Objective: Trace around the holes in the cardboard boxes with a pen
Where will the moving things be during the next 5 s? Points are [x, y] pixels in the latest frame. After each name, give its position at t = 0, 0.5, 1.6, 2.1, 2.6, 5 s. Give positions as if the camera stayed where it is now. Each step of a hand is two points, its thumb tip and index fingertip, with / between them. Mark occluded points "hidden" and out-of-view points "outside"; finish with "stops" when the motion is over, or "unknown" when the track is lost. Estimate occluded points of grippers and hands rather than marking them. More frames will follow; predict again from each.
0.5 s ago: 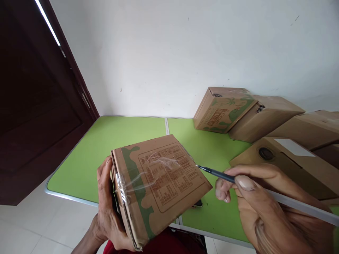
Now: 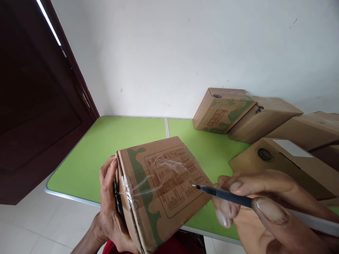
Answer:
green-printed coconut box marked 2422: [160, 190] [158, 192] [152, 193] [158, 201] [158, 193] [193, 191]
black and clear pen: [270, 208] [250, 213] [228, 203] [228, 210] [279, 176] [300, 236]
left hand: [149, 232]/[112, 162] outside/[117, 163] outside/[109, 165] outside/[116, 168] outside/[109, 161] [138, 166]/[140, 168]
right hand: [247, 189]/[233, 195] [214, 191]/[207, 200] [193, 186]/[189, 185] [212, 195]/[202, 200] [245, 155]/[239, 143] [250, 174]/[228, 172]

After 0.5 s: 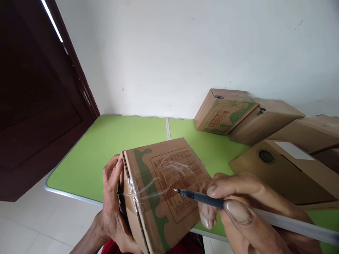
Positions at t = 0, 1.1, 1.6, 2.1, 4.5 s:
green-printed coconut box marked 2422: [162, 192] [155, 192] [161, 201] [161, 193] [195, 191]
black and clear pen: [260, 215] [236, 205] [236, 212] [287, 178] [304, 238]
left hand: outside/[120, 162] outside/[112, 164] outside/[119, 167] outside/[112, 160] [139, 165]/[141, 168]
right hand: [222, 192]/[213, 201] [200, 187]/[194, 186] [219, 196]/[209, 201] [251, 157]/[245, 144] [254, 175]/[231, 173]

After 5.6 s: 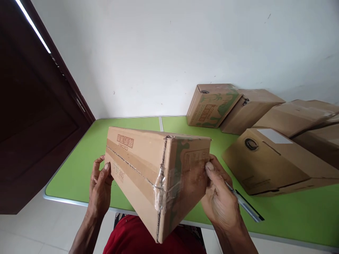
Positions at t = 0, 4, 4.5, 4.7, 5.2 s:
green-printed coconut box marked 2422: [159, 176] [152, 167] [159, 173] [163, 173] [173, 174]
black and clear pen: [243, 202] hidden [254, 194] [251, 189] [246, 187]
left hand: [109, 165]/[107, 160] [94, 189]/[97, 144] [111, 162]/[123, 163] [120, 162]/[135, 162] [134, 164]/[153, 166]

